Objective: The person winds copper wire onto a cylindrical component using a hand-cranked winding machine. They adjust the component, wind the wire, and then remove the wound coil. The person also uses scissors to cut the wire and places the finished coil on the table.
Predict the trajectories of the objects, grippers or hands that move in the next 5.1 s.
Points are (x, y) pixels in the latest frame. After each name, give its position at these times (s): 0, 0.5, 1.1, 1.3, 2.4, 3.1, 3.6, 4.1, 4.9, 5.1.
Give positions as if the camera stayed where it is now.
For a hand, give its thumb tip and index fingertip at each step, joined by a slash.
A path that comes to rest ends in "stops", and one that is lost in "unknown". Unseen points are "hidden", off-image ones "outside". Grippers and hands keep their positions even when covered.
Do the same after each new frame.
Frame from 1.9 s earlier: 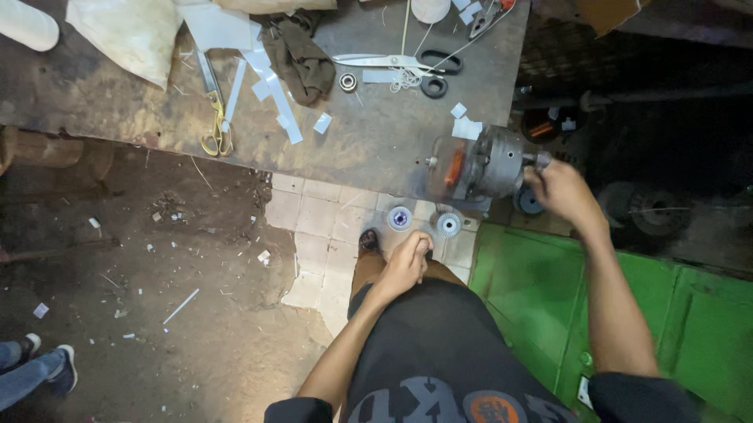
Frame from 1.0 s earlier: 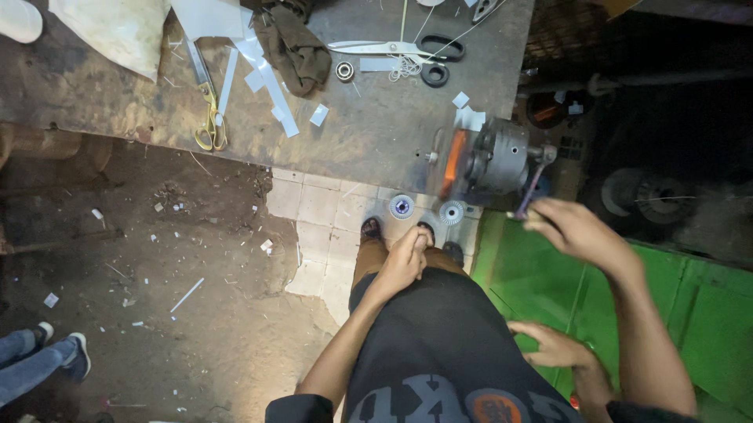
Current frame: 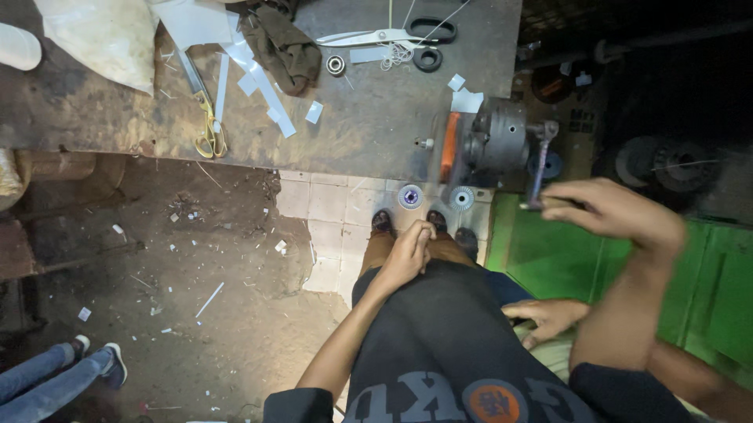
metal hand crank with wooden grip: (538, 179) (556, 83) (534, 178) (527, 142) (517, 156) (572, 96) (520, 155) (543, 80) (518, 167) (527, 129)
coil former wound with copper wire: (448, 147) (450, 147) (438, 146) (435, 144) (432, 145) (442, 140) (437, 138) stops
right hand: (549, 217)/(543, 205) (564, 74)/(573, 58) (553, 206)/(544, 192) (520, 166)/(520, 151) (514, 184)/(516, 169) (595, 108)/(619, 81) (517, 182)/(522, 164) (559, 69)/(562, 45) (513, 198)/(519, 181) (516, 145)/(526, 132)

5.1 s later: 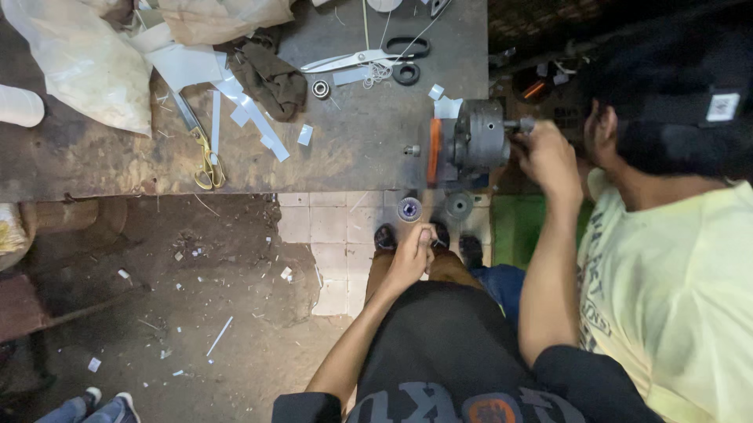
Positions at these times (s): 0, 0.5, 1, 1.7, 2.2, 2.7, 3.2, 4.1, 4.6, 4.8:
metal hand crank with wooden grip: (522, 129) (549, 82) (532, 177) (538, 78) (540, 159) (527, 130) (553, 112) (524, 97) (543, 165) (526, 183)
right hand: (514, 146)/(522, 132) (578, 70)/(575, 47) (544, 221)/(544, 194) (551, 69)/(552, 43) (547, 197)/(550, 172) (521, 134)/(514, 113) (569, 121)/(583, 96) (531, 85)/(530, 65) (556, 195)/(556, 164) (531, 226)/(530, 200)

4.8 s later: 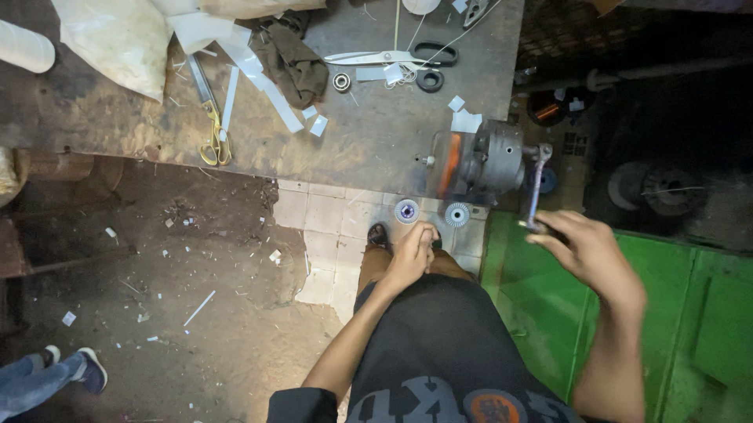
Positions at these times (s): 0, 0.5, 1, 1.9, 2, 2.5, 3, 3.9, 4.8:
metal hand crank with wooden grip: (534, 200) (544, 121) (559, 171) (568, 108) (569, 134) (531, 175) (561, 99) (539, 159) (555, 174)
right hand: (533, 242)/(536, 216) (548, 117)/(558, 100) (576, 208)/(574, 191) (590, 101)/(605, 89) (593, 148)/(596, 130) (521, 201)/(523, 192) (577, 86)/(584, 77) (523, 176)/(528, 168) (564, 198)/(574, 172)

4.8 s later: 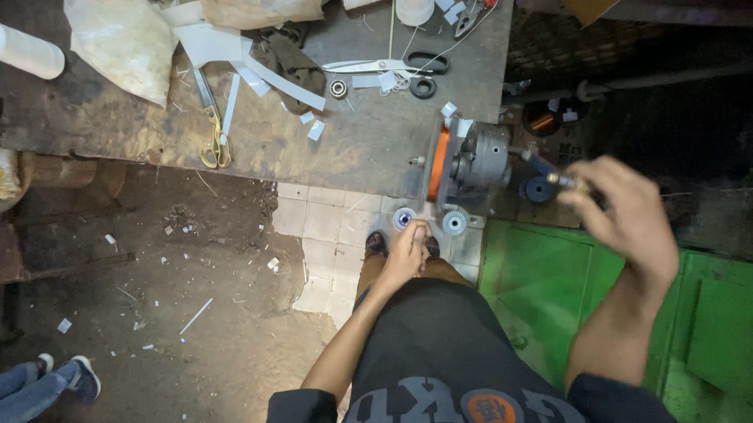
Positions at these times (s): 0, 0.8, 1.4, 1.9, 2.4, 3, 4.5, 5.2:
metal hand crank with wooden grip: (548, 172) (525, 168) (525, 140) (544, 113) (561, 123) stops
left hand: (422, 228)/(429, 234) (421, 229)/(428, 235) (422, 228)/(428, 233) (423, 227)/(430, 233) (424, 226)/(431, 233) (427, 234)/(435, 235) (426, 150)/(451, 149) (420, 145)/(443, 143)
right hand: (558, 196)/(567, 170) (515, 197)/(519, 181) (529, 136)/(528, 118) (560, 102)/(567, 80) (540, 169)/(550, 144) (437, 185)/(466, 140) (560, 22)/outside (648, 30)/outside

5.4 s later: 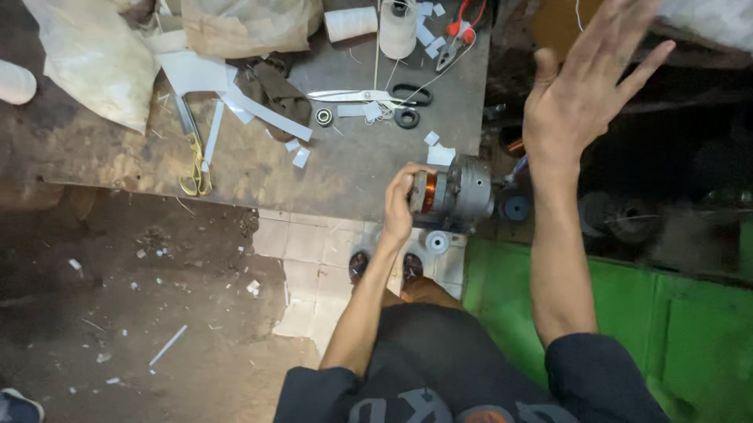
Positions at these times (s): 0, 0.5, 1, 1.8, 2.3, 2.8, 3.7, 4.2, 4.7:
metal hand crank with wooden grip: (519, 169) (531, 146) (524, 132) stops
coil former wound with copper wire: (428, 193) (435, 201) (431, 198) (444, 195) (452, 193) (450, 195) (439, 194) (433, 195) (432, 195)
left hand: (406, 172)/(429, 171) (408, 178)/(432, 176) (404, 177)/(428, 175) (398, 188)/(398, 181) (396, 196)/(397, 180) (367, 154)/(371, 147) (371, 173)/(371, 163) (345, 159)/(350, 158) (348, 172)/(349, 168)
right hand: (551, 51)/(622, 6) (541, 88)/(625, 39) (479, 167)/(491, 120) (416, 217)/(426, 159) (418, 215)/(426, 159) (416, 217)/(420, 163) (409, 218)/(411, 161) stops

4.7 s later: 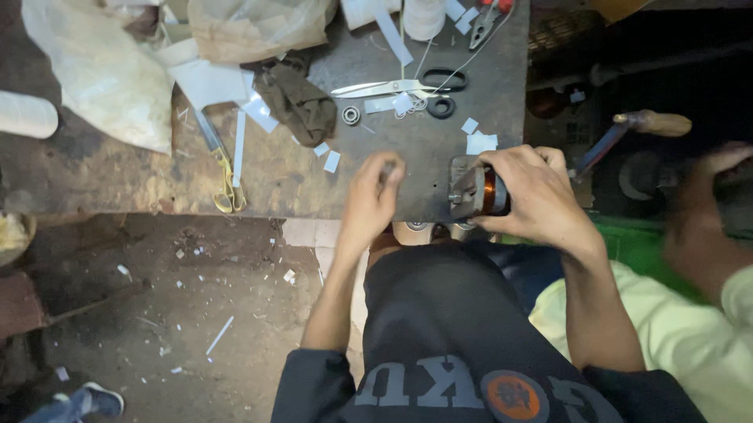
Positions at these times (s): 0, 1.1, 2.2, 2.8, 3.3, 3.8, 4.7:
coil former wound with copper wire: (486, 192) (483, 188) (483, 193) (469, 190) (471, 188) (479, 179) (485, 181)
left hand: (404, 172)/(404, 168) (432, 239)/(428, 208) (369, 158)/(363, 146) (443, 178)/(466, 174) (453, 177)/(472, 178) (458, 170)/(478, 169) (460, 167)/(477, 164)
right hand: (477, 226)/(478, 163) (472, 224)/(478, 160) (474, 227)/(477, 163) (474, 229)/(477, 162) (636, 55)/outside (641, 63)/(711, 11) outside

